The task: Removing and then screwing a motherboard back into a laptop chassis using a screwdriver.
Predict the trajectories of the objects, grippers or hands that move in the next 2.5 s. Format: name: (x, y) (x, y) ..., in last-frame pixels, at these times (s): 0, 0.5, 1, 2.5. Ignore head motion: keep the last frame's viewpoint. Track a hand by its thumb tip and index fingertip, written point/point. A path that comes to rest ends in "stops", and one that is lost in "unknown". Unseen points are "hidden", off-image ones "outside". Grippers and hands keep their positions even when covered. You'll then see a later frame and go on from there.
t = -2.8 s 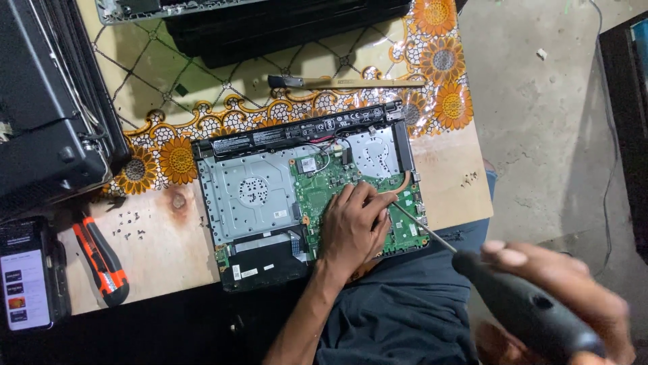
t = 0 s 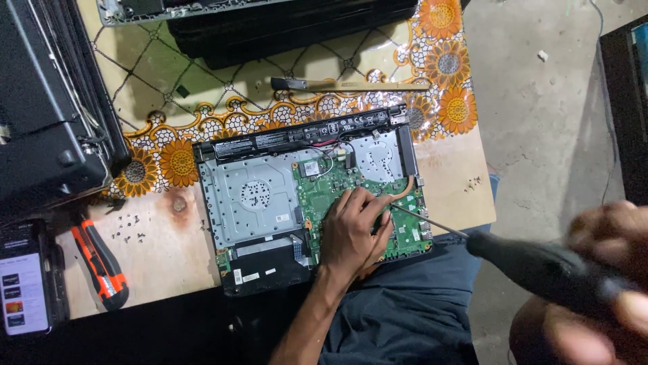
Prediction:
right hand: (609, 303)/(609, 250) (579, 298)/(603, 247) (542, 288)/(629, 292) (572, 308)/(552, 253)

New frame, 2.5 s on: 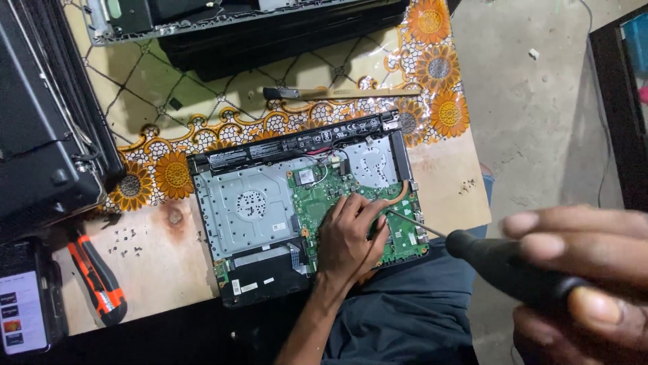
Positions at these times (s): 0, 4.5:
black-handled screwdriver: (500, 263) (554, 301)
left hand: (380, 217)/(384, 203) (287, 179)/(285, 175)
right hand: (563, 313)/(541, 259) (597, 274)/(575, 254)

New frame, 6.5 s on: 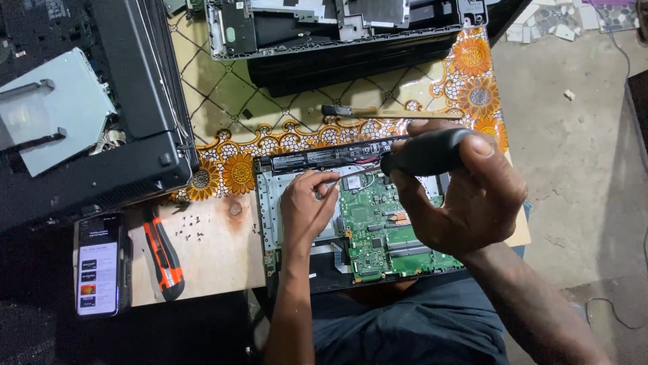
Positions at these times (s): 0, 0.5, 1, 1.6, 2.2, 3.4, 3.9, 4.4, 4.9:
black-handled screwdriver: (417, 156) (412, 149) (407, 148) (400, 137) (406, 186) (412, 166) (397, 165) (373, 164) (420, 127)
right hand: (400, 171)/(469, 154) (394, 164)/(458, 143) (393, 165)/(452, 140) (374, 153)/(441, 126) (396, 194)/(465, 191) (384, 178)/(464, 171) (375, 180)/(443, 164) (371, 186)/(405, 154) (409, 146)/(478, 95)

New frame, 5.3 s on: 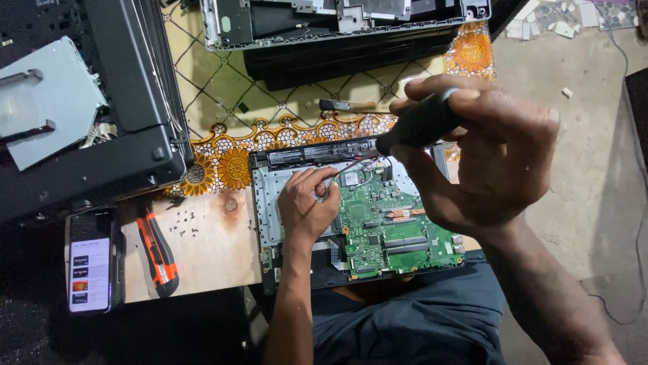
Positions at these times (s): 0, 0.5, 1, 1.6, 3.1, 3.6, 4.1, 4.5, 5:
black-handled screwdriver: (413, 128) (417, 134) (419, 137) (396, 129) (390, 135) (402, 136) (409, 137) (429, 131) (464, 139)
right hand: (399, 148)/(466, 106) (403, 151)/(474, 118) (404, 154)/(474, 120) (420, 140)/(438, 107) (372, 155)/(428, 111) (381, 155)/(450, 125) (386, 157)/(460, 125) (402, 158)/(493, 120) (422, 160)/(541, 131)

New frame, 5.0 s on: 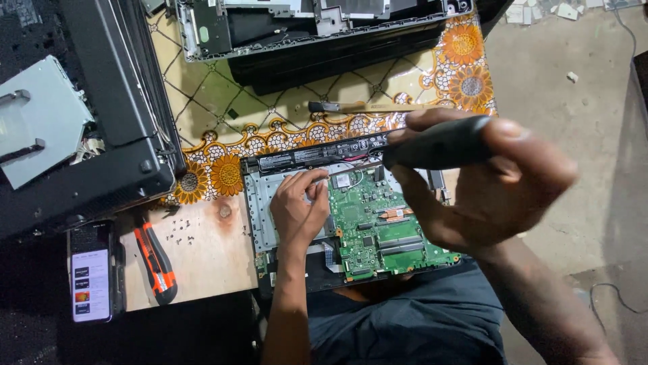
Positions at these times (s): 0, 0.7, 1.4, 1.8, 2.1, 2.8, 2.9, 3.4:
black-handled screwdriver: (427, 148) (395, 150) (403, 146) (401, 149) (394, 149) (392, 156) (392, 159) (405, 168)
right hand: (393, 168)/(496, 142) (368, 168)/(439, 144) (379, 166)/(459, 139) (376, 166)/(450, 143) (371, 166)/(446, 140) (372, 175)/(440, 151) (372, 179)/(441, 156) (386, 181)/(460, 166)

